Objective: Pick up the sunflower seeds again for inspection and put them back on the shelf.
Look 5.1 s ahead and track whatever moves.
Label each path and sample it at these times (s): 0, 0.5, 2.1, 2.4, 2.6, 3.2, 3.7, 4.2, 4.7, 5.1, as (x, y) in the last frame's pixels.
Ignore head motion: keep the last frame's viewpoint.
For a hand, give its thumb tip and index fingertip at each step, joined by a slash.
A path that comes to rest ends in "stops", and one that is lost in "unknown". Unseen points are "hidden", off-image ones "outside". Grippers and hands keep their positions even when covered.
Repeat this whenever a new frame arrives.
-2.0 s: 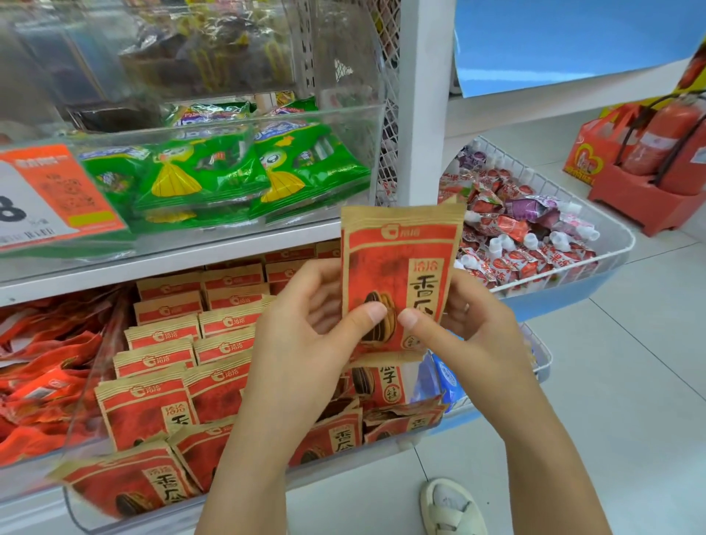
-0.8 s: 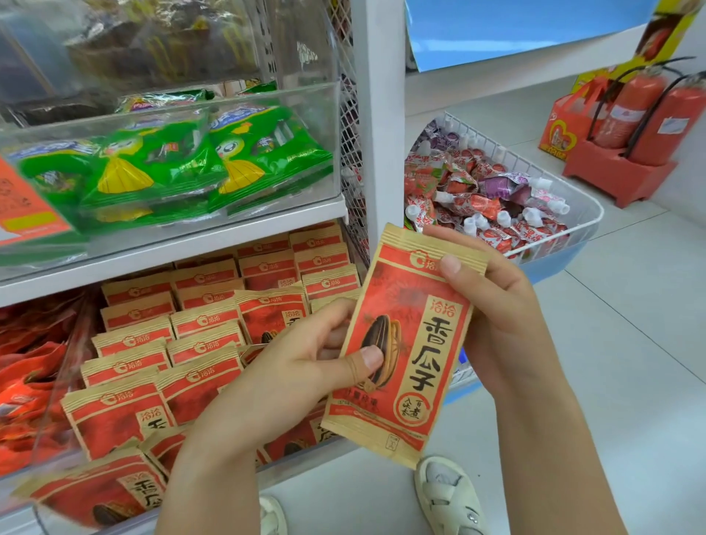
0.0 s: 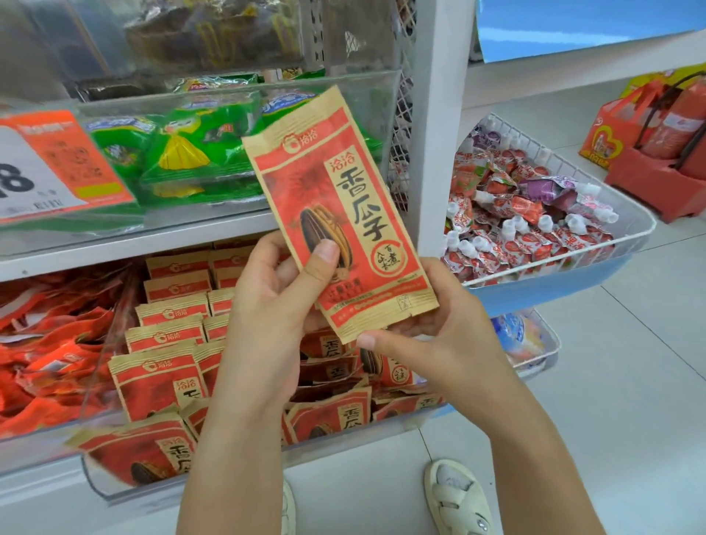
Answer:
red and tan sunflower seed pack: (340, 215) (340, 211) (414, 302) (439, 302) (476, 294) (466, 296) (415, 232) (415, 231) (414, 252) (423, 297)
right hand: (348, 339)/(377, 276) (417, 309)/(400, 299) (447, 248)/(424, 255) (481, 239)/(464, 240) (524, 216)/(512, 234) (499, 221)/(470, 229) (423, 343)/(410, 248) (433, 324)/(415, 246) (452, 290)/(439, 242) (455, 272)/(426, 265)

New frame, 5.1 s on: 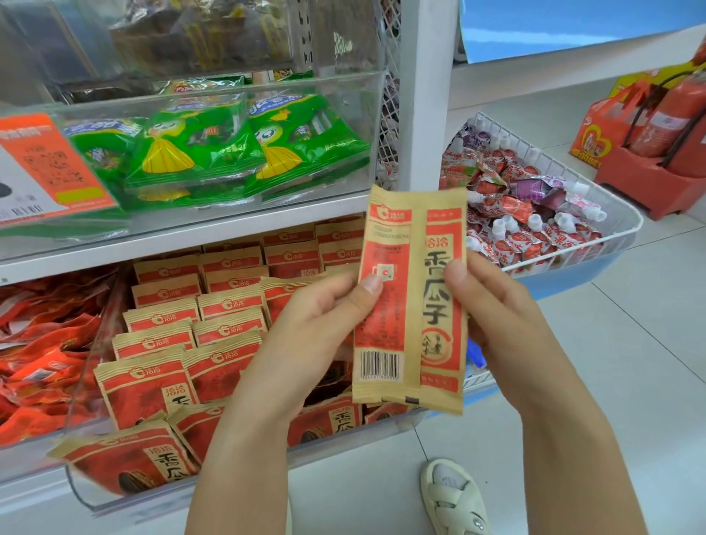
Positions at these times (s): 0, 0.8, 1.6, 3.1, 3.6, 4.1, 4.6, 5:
red and tan sunflower seed pack: (411, 298) (400, 333) (448, 288) (452, 244) (454, 234) (440, 236) (435, 239) (380, 282)
left hand: (378, 282)/(407, 287) (396, 267)/(379, 271) (409, 276)/(410, 257) (391, 291)/(393, 308) (405, 287)/(408, 308) (394, 303)/(395, 314) (411, 313)/(395, 290) (404, 301)/(382, 225)
right hand: (443, 273)/(414, 266) (422, 269)/(391, 281) (487, 237)/(458, 260) (434, 256)/(427, 256) (437, 289)/(424, 235) (411, 291)/(434, 220) (421, 302)/(436, 221) (379, 370)/(390, 241)

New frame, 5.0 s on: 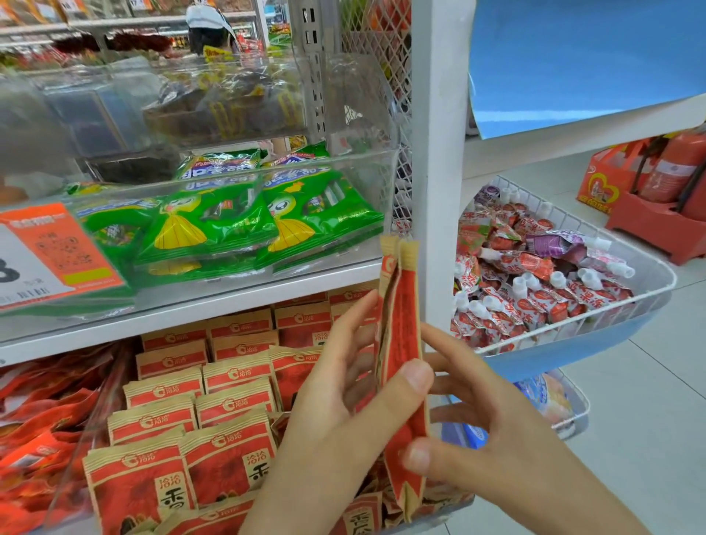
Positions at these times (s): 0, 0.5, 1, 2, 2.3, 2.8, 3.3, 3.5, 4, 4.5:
red and tan sunflower seed pack: (402, 370) (442, 416) (453, 417) (396, 393) (407, 436) (418, 442) (418, 431) (412, 427) (465, 534) (465, 534)
red and tan sunflower seed pack: (433, 506) (433, 506) (433, 506) (433, 506) (433, 506) (433, 506) (433, 506) (431, 503) (459, 398) (452, 397)
left hand: (430, 395)/(399, 299) (457, 418)/(440, 335) (463, 432)/(432, 328) (382, 382)/(382, 371) (382, 383)/(375, 364) (410, 401)/(396, 391) (413, 402)/(397, 381) (411, 406)/(395, 377) (411, 312)/(432, 341) (432, 415)/(429, 375)
right hand: (406, 489)/(410, 320) (465, 360)/(447, 311) (473, 333)/(468, 303) (428, 397)/(427, 372) (423, 388)/(423, 387) (431, 383)/(433, 357) (440, 435)/(434, 413) (437, 483)/(439, 448) (480, 359)/(474, 351) (487, 346)/(463, 352)

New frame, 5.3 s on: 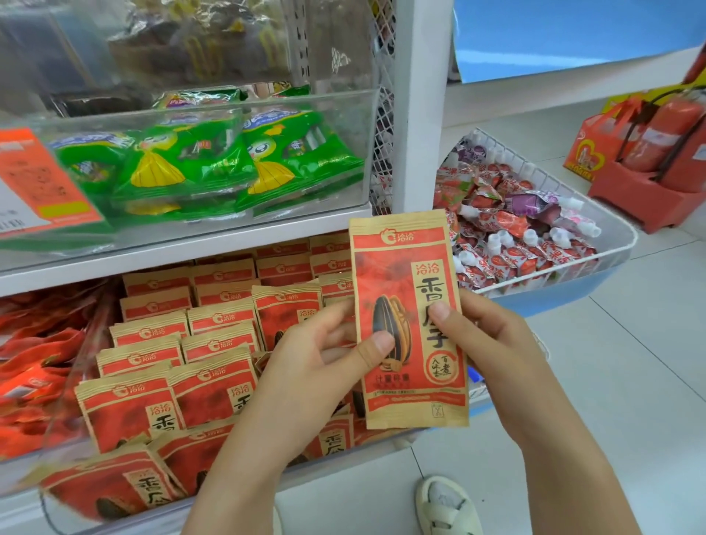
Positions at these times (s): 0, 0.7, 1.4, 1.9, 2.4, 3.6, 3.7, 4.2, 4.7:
red and tan sunflower seed pack: (408, 320) (397, 331) (401, 348) (399, 350) (397, 260) (386, 267) (400, 277) (410, 335) (408, 357)
left hand: (392, 341)/(399, 301) (354, 309)/(389, 298) (433, 337)/(421, 272) (430, 354)/(417, 276) (391, 343)/(377, 292) (361, 300)/(399, 282) (363, 302)/(400, 294) (377, 308)/(400, 306) (417, 313)/(380, 303)
right hand: (435, 311)/(407, 298) (494, 294)/(460, 236) (423, 302)/(420, 297) (436, 290)/(418, 307) (427, 329)/(408, 302) (453, 286)/(432, 265) (456, 284)/(414, 288) (434, 303)/(412, 310) (428, 303)/(409, 319)

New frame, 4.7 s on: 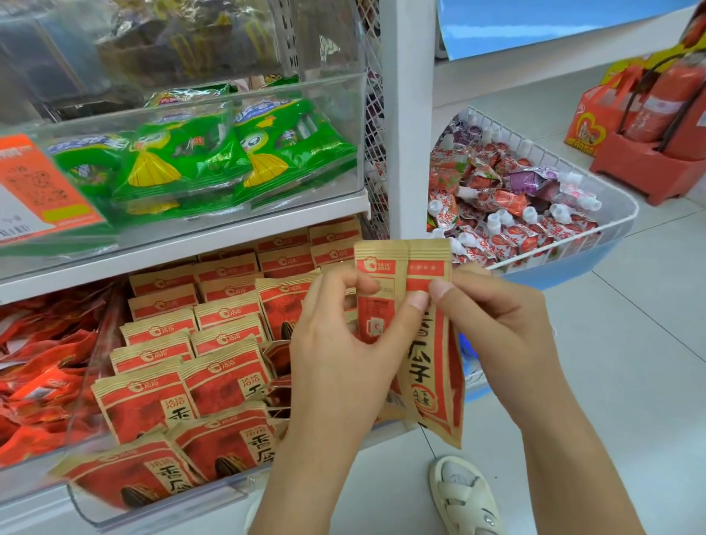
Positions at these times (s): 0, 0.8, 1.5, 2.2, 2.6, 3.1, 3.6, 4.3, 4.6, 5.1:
red and tan sunflower seed pack: (410, 336) (440, 311) (460, 236) (454, 241) (447, 246) (468, 230) (456, 231) (486, 274) (438, 332) (415, 337)
left hand: (417, 293)/(381, 287) (393, 281)/(389, 249) (413, 303)/(398, 286) (396, 300)/(399, 306) (386, 303)/(393, 316) (405, 288)/(413, 306) (392, 301)/(406, 311) (430, 352)/(435, 360) (409, 279)/(410, 275) (382, 280)/(394, 281)
right hand: (427, 283)/(409, 300) (482, 251)/(455, 276) (449, 285)/(437, 253) (419, 288)/(421, 263) (417, 288)/(417, 260) (429, 287)/(464, 207) (425, 290)/(454, 209) (498, 245)/(476, 217) (424, 292)/(407, 249) (406, 299)/(390, 250)

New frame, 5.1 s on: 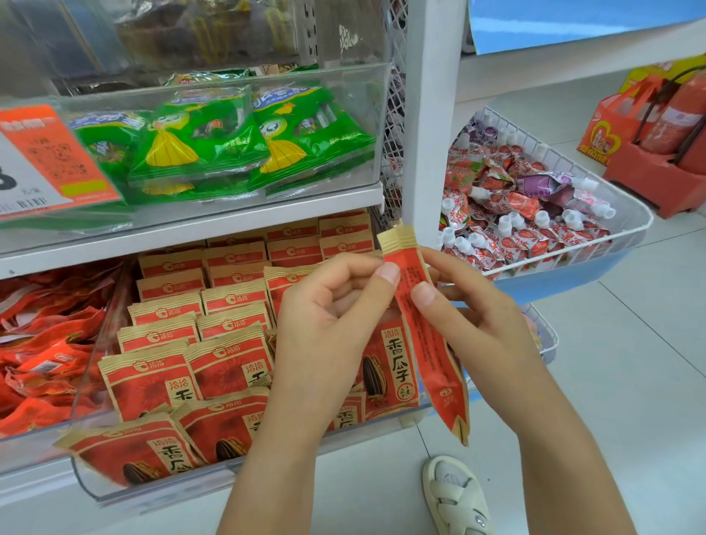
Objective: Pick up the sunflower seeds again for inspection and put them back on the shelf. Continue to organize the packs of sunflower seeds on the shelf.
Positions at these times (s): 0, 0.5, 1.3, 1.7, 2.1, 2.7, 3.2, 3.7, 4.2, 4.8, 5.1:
red and tan sunflower seed pack: (426, 331) (408, 313) (380, 319) (398, 349) (402, 365) (393, 359) (396, 374) (382, 377) stops
bunch of red sunflower seed packs: (293, 252) (293, 252) (293, 252) (293, 252) (293, 252) (293, 252) (293, 252) (299, 253) (298, 268) (307, 303) (301, 291)
left hand: (396, 273)/(407, 275) (341, 248)/(360, 248) (381, 311)/(379, 305) (410, 330)/(389, 302) (402, 367)/(395, 309) (388, 342)/(385, 301) (423, 325)/(382, 330) (324, 248)/(296, 225) (329, 236)/(297, 206) (317, 283)/(312, 285) (319, 249)/(302, 281)
right hand: (419, 293)/(403, 244) (445, 296)/(411, 291) (402, 329)/(410, 312) (408, 350)/(410, 333) (424, 378)/(422, 324) (439, 382)/(427, 372) (413, 366)/(419, 352) (365, 314)/(363, 288) (346, 303)/(342, 280) (359, 309)/(349, 287) (358, 306)/(348, 283)

